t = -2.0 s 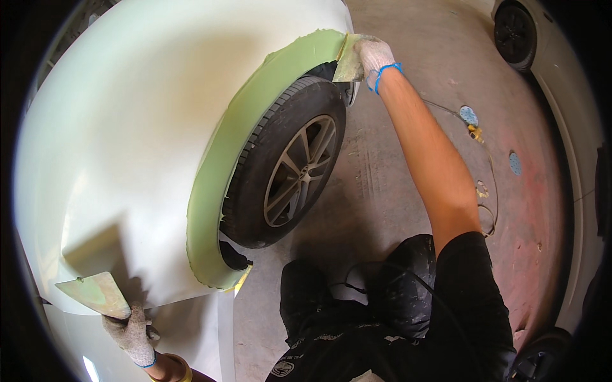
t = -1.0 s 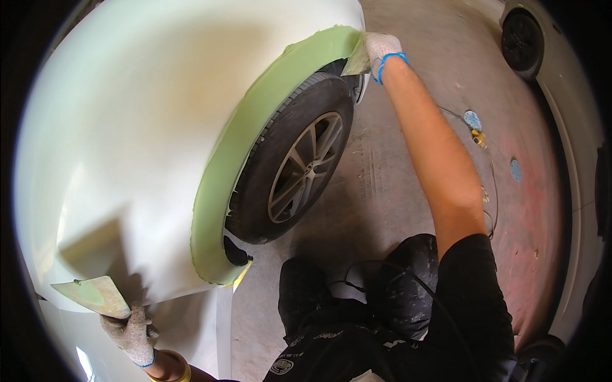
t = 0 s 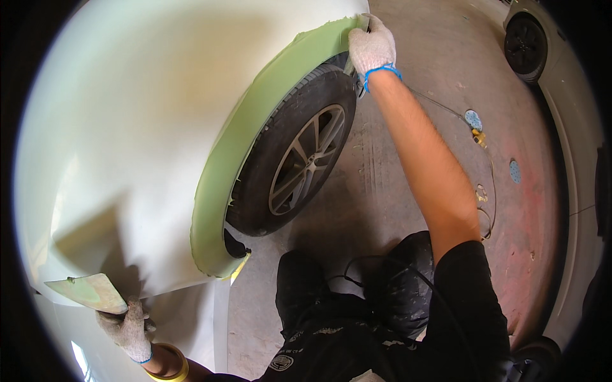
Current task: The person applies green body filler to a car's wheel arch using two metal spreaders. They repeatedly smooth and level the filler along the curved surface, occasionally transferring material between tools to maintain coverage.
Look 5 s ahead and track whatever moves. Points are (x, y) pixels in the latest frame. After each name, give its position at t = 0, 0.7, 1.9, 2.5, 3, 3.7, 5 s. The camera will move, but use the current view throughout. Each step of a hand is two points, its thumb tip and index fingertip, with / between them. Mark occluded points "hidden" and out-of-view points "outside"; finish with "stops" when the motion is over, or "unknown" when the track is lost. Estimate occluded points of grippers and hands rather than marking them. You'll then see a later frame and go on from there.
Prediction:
triangular metal putty knife: (91, 293) (129, 281) (119, 272) (110, 287) (139, 264) (294, 237) (131, 315)
rectangular metal filler spreader: (360, 33) (306, 63) (231, 253) (246, 260) (268, 278) (359, 265) (363, 51)
left hand: (124, 298)/(109, 293) (145, 279)/(135, 277) (145, 269)/(129, 277) (135, 278)/(120, 285) (159, 273)/(142, 265) (312, 268)/(301, 250) (151, 311)/(146, 311)
right hand: (356, 31)/(360, 17) (298, 81)/(300, 36) (235, 259)/(208, 259) (239, 273)/(232, 276) (278, 278)/(263, 278) (361, 278)/(347, 248) (369, 37)/(365, 31)

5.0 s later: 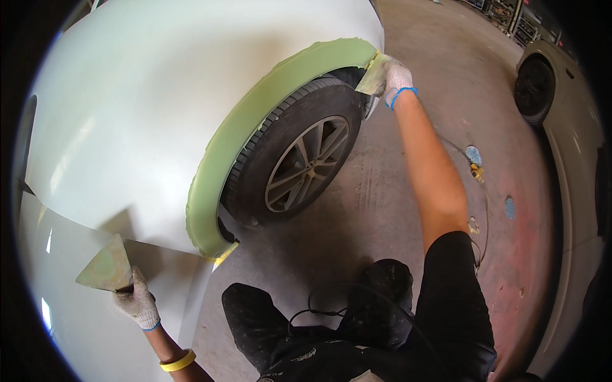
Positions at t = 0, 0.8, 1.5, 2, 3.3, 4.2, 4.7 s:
rectangular metal filler spreader: (374, 74) (372, 67) (378, 74) (373, 70) (380, 77) (371, 68) (368, 60)
right hand: (381, 62)/(378, 57) (372, 50)/(372, 45) (386, 62)/(384, 56) (382, 55)/(377, 52) (385, 65)/(385, 56) (376, 54)/(374, 53) (365, 50)/(365, 42)

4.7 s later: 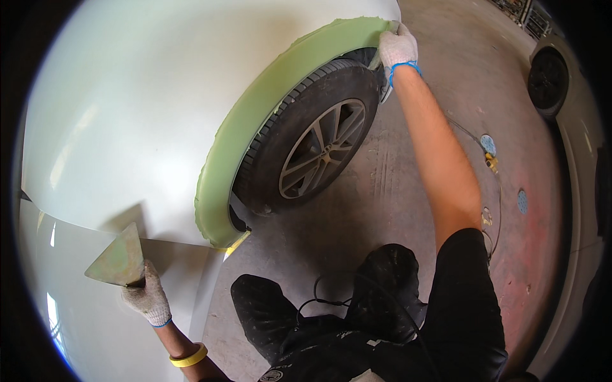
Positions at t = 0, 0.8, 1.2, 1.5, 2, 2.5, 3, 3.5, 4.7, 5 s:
triangular metal putty knife: (121, 260) (133, 256) (191, 280) (238, 306) (257, 324) (258, 339) (261, 352) (260, 353) (157, 311) (150, 309)
rectangular metal filler spreader: (386, 42) (347, 46) (292, 87) (258, 140) (240, 201) (249, 222) (252, 230) (266, 235) (402, 81) (398, 56)
left hand: (142, 264)/(137, 263) (157, 265)/(148, 262) (207, 292)/(202, 287) (249, 322)/(245, 319) (267, 336)/(263, 330) (270, 346)/(265, 339) (275, 358)/(267, 352) (274, 359)/(267, 352) (171, 307)/(163, 302) (162, 307)/(155, 304)
right hand: (384, 32)/(384, 24) (318, 63)/(323, 22) (278, 113)/(270, 61) (252, 159)/(239, 113) (254, 209)/(228, 189) (255, 229)/(233, 226) (239, 240)/(237, 236) (264, 241)/(253, 240) (406, 74)/(405, 63) (406, 44)/(405, 40)

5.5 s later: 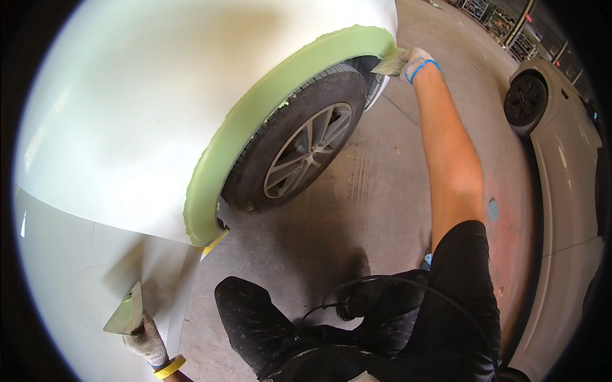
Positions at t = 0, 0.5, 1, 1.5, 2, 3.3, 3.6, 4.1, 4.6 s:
triangular metal putty knife: (127, 313) (127, 318) (128, 322) (132, 324) (133, 326) (146, 340) (147, 349) (145, 352) (139, 346)
rectangular metal filler spreader: (391, 62) (397, 60) (384, 58) (383, 54) (367, 43) (223, 199) (221, 222) (225, 235) (245, 240)
right hand: (398, 55)/(393, 53) (409, 53)/(402, 51) (392, 48)/(385, 46) (382, 36)/(383, 27) (343, 54)/(356, 24) (227, 219)/(206, 202) (213, 231)/(202, 230) (210, 245)/(204, 243) (243, 250)/(232, 248)

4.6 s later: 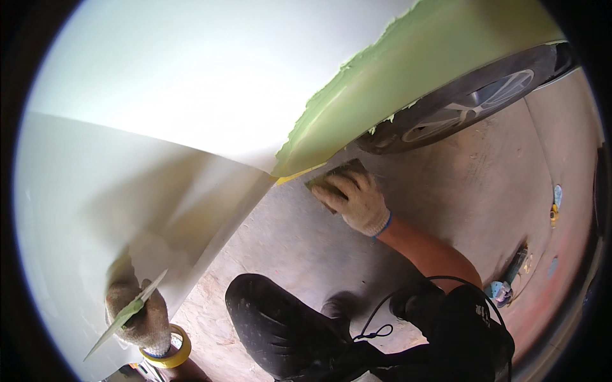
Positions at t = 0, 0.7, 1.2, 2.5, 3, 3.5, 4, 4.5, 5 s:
triangular metal putty knife: (127, 313) (389, 242) (414, 274) (261, 282) (248, 285) (247, 281) (243, 275) (239, 266) (245, 260)
rectangular metal filler spreader: (337, 185) (517, 359) (490, 282) (346, 194) (313, 185) (324, 153) (464, 35) (538, 21) (553, 54)
left hand: (138, 281)/(136, 296) (384, 292)/(377, 262) (406, 331)/(415, 294) (277, 310)/(268, 299) (266, 308)/(255, 298) (267, 304)/(256, 297) (263, 300)/(252, 295) (257, 291)/(248, 280) (261, 287)/(252, 277)
right hand: (328, 197)/(315, 190) (508, 373)/(512, 350) (507, 285)/(502, 259) (354, 181)/(349, 173) (320, 174)/(314, 168) (349, 133)/(339, 120) (484, 38)/(472, 38) (539, 28)/(538, 27) (544, 51)/(548, 55)

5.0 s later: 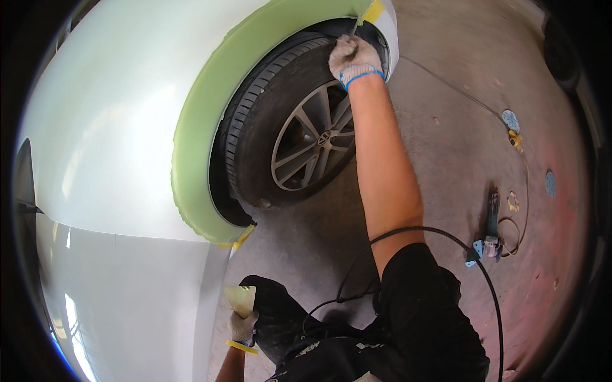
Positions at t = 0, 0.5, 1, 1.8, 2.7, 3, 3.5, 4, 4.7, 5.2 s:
triangular metal putty knife: (241, 299) (246, 298) (244, 303) (244, 291) (322, 243) (331, 210) (395, 143) (388, 137) (393, 134) (374, 133)
rectangular metal filler spreader: (355, 31) (283, 130) (306, 93) (283, 182) (331, 244) (373, 196) (403, 134) hidden hidden hidden
left hand: (256, 314)/(250, 310) (261, 313)/(255, 308) (260, 317)/(254, 313) (261, 304)/(258, 300) (328, 284)/(332, 257) (350, 249)/(349, 225) (405, 162)/(393, 148) (402, 160)/(392, 147) (401, 150)/(380, 129) (394, 155)/(379, 142)
right hand: (350, 37)/(348, 39) (292, 130)/(283, 127) (299, 104)/(280, 96) (288, 173)/(283, 160) (334, 226)/(328, 203) (379, 174)/(363, 162) (399, 145)/(391, 130) (400, 150)/(389, 147) (398, 141)/(385, 141) (401, 137)/(393, 135)

